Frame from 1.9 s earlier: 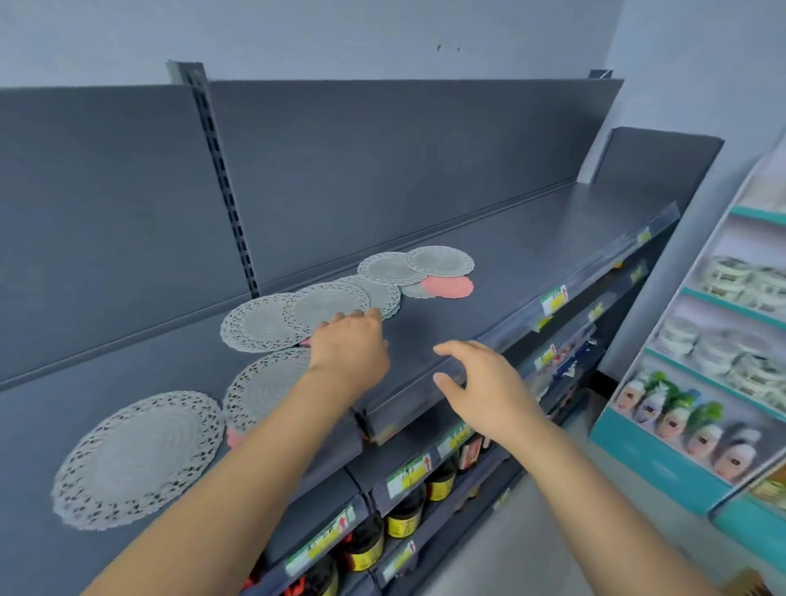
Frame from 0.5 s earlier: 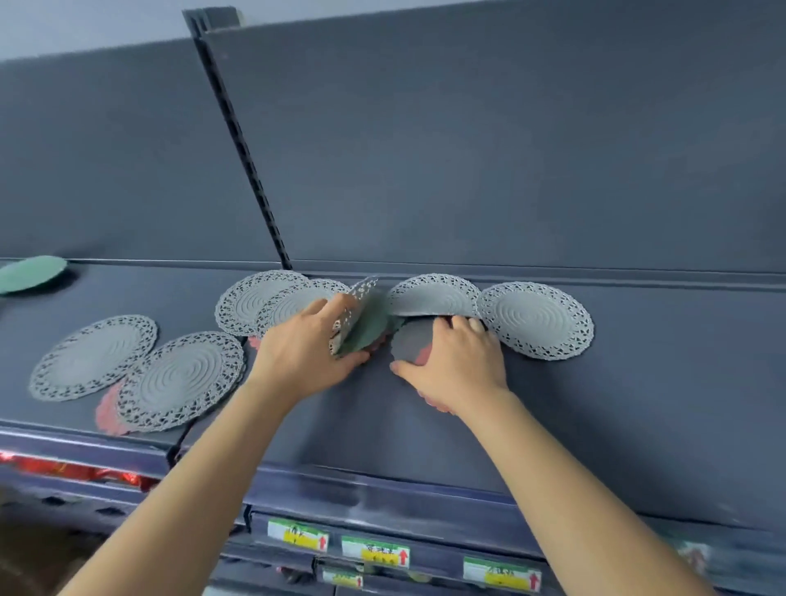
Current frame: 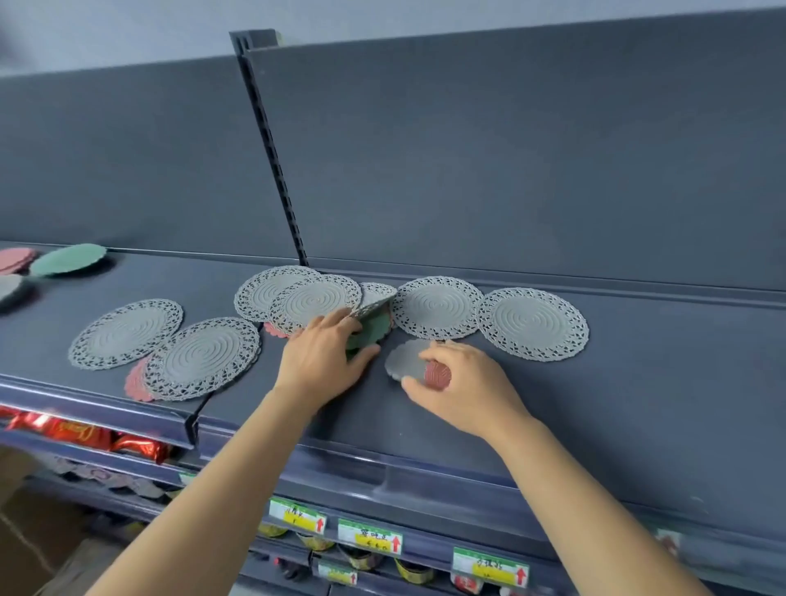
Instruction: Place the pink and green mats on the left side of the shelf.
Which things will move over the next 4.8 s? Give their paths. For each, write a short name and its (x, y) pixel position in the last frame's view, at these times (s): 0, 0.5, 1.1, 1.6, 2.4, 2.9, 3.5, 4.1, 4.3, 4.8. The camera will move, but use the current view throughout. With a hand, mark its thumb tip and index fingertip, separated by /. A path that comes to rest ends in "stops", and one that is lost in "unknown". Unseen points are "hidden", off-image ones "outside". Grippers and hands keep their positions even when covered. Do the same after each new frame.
small gray scalloped mat: (410, 361) (410, 374) (339, 326) (349, 317) (420, 330) (211, 306) outside outside outside outside
green scalloped mat: (370, 329) (370, 329) hidden hidden (321, 290) (76, 328) outside outside (48, 237) (65, 257)
pink scalloped mat: (438, 376) (443, 404) stops
gray lace mat: (370, 302) (240, 266) (178, 257) (260, 307) (238, 305) stops
left hand: (379, 344)/(358, 324) (244, 301)/(209, 264) (160, 269)/(154, 233) (233, 281)/(230, 251) (319, 289)/(313, 277) (85, 321)/(79, 311) outside outside (38, 232)/(35, 241) (56, 240)/(53, 221)
right hand: (404, 378)/(417, 360) (407, 369)/(427, 331) (344, 299)/(344, 293) (363, 296)/(358, 289) (438, 301)/(428, 293) (226, 292)/(235, 271) outside (11, 282)/(17, 262) (2, 284)/(18, 265) outside/(26, 280)

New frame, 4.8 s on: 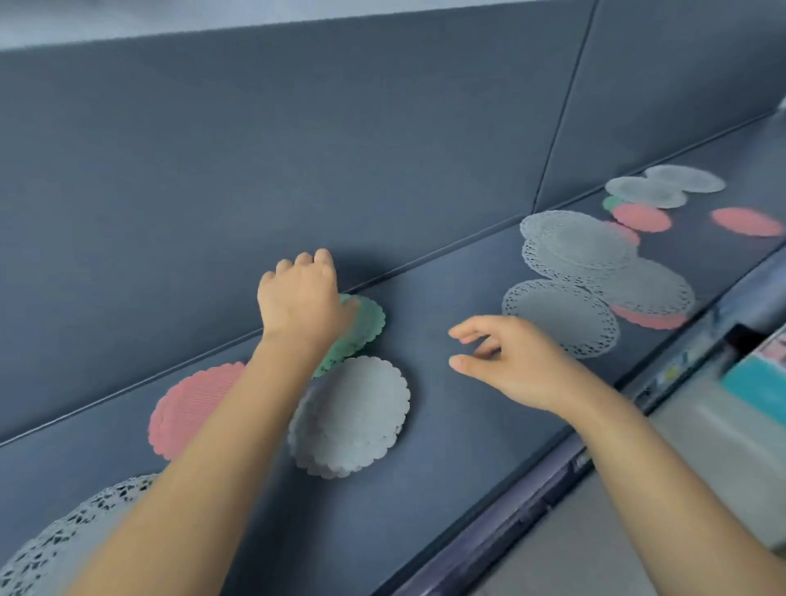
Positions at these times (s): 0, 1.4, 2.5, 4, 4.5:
pink scalloped mat: (747, 221) (758, 217) (674, 258) stops
pink scalloped mat: (641, 217) (633, 224) (726, 249) (288, 414) (191, 379)
green scalloped mat: (613, 203) (619, 198) (661, 232) (228, 343) (299, 340)
left hand: (356, 294)/(321, 274) (662, 211)/(610, 197) (761, 220)/(729, 214) (292, 399)/(261, 376) (171, 367)/(152, 354)
right hand: (448, 357)/(443, 334) (772, 219)/(773, 196) (715, 200)/(681, 213) (256, 317)/(241, 306) (296, 306)/(268, 309)

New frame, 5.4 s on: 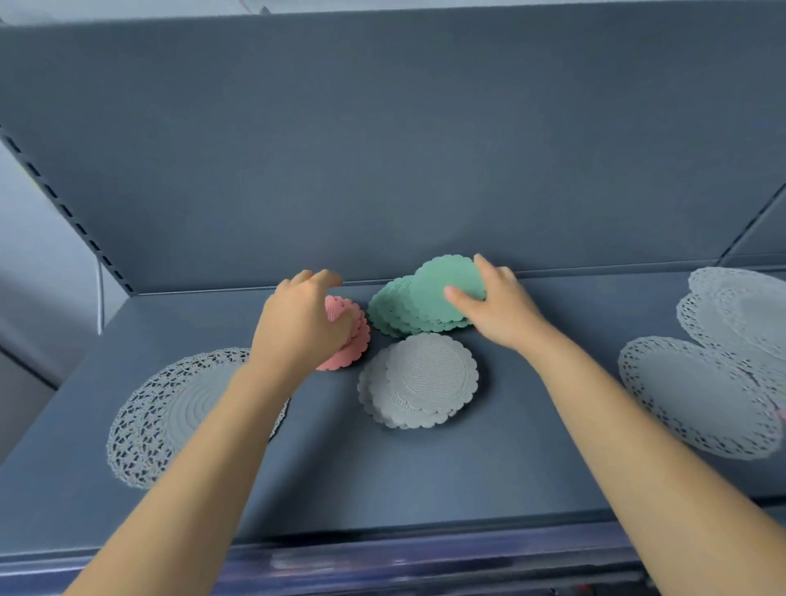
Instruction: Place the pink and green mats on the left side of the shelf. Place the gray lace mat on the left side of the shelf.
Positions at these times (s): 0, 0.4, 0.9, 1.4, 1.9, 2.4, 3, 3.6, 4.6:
pink scalloped mat: (336, 326) (314, 321) stops
green scalloped mat: (447, 288) (429, 297) stops
gray lace mat: (783, 324) (783, 324) (783, 324) (785, 320) (784, 256) outside (669, 502) (269, 519) (194, 414)
left hand: (345, 310)/(336, 278) (513, 312)/(498, 278) outside outside/(784, 317) outside/(780, 276) outside outside/(674, 579) (244, 570)/(142, 550) (425, 379)/(423, 330)
right hand: (451, 286)/(475, 258) (556, 321)/(561, 283) outside outside outside outside (781, 464)/(783, 426) (355, 513)/(331, 435) (502, 450)/(510, 390)

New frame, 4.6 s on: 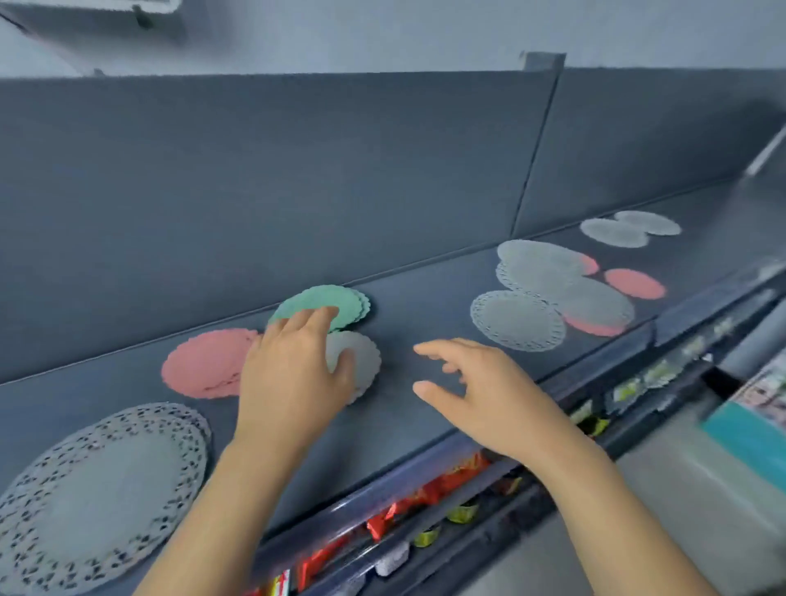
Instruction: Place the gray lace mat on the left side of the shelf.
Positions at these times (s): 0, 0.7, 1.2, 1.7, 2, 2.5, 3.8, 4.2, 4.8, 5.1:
gray lace mat: (517, 321) (517, 321) (518, 322) (505, 308) (451, 454) (178, 544) hidden hidden hidden hidden
gray lace mat: (537, 273) (537, 273) (537, 273) (537, 273) (537, 273) (537, 273) (537, 273) (537, 273) (547, 275) (539, 256)
left hand: (343, 355)/(330, 320) (535, 316)/(492, 303) (526, 318)/(493, 293) (510, 288)/(479, 266) (448, 437)/(385, 449) (132, 546)/(2, 575) (612, 355)/(584, 316) (632, 309)/(596, 292) (548, 280)/(494, 263) (534, 244)/(530, 240)
right hand: (413, 379)/(406, 340) (578, 334)/(557, 304) (540, 325)/(539, 297) (518, 295)/(497, 276) (450, 408)/(433, 370) (245, 502)/(206, 422) (681, 397)/(681, 344) (734, 322)/(722, 286) (573, 251)/(563, 244) (559, 226)/(548, 222)

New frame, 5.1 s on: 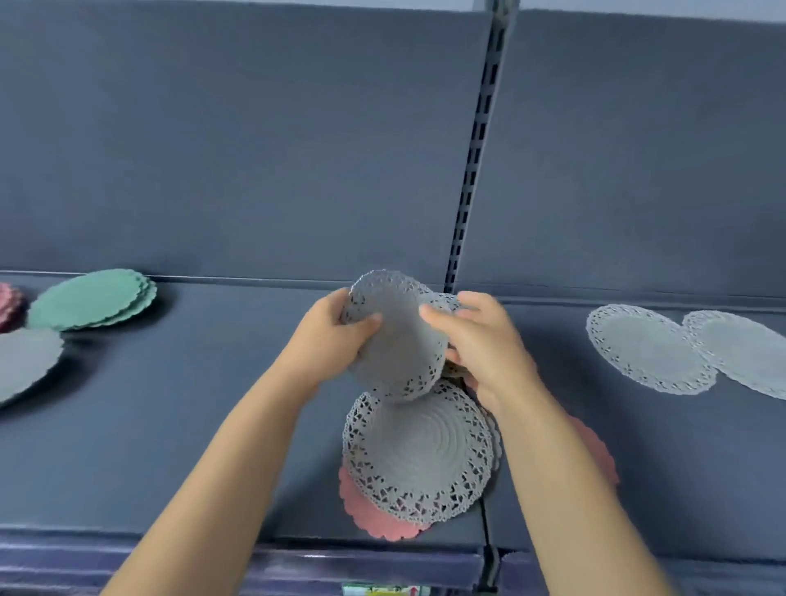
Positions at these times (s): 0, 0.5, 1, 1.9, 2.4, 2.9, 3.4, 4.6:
gray lace mat: (395, 335) (48, 413) outside outside stops
gray lace mat: (419, 450) (419, 450) (419, 450) (419, 450) (419, 450) (427, 447) (523, 437) outside
left hand: (378, 315)/(381, 306) outside outside outside (55, 462)/(107, 363) (411, 478)/(384, 414) (523, 438)/(488, 384) outside
right hand: (419, 301)/(453, 287) (99, 392)/(134, 347) outside outside (135, 506)/(175, 462) (441, 530)/(463, 469) (550, 404)/(561, 362) outside

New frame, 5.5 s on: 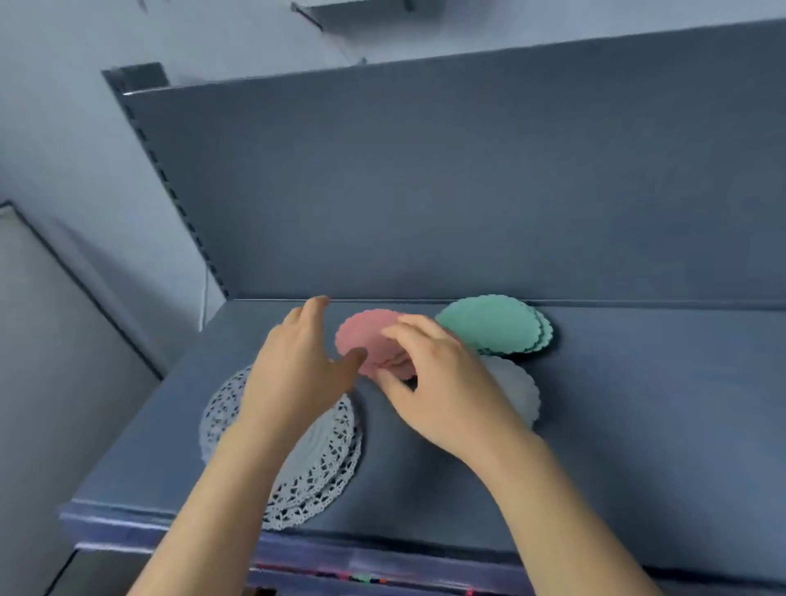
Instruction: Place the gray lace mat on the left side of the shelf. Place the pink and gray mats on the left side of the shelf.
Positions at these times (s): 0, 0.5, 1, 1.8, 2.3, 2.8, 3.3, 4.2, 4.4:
pink scalloped mat: outside outside outside outside outside (509, 534) (370, 351) (371, 332) (371, 332)
small gray scalloped mat: hidden outside outside outside outside (715, 447) (507, 385) (458, 393) (458, 393)
left hand: (365, 345)/(326, 289) outside outside outside outside outside (382, 375)/(363, 358) (622, 431)/(598, 384) outside
right hand: (376, 361)/(376, 328) outside outside outside outside outside (545, 373)/(538, 342) (785, 465)/(784, 410) outside

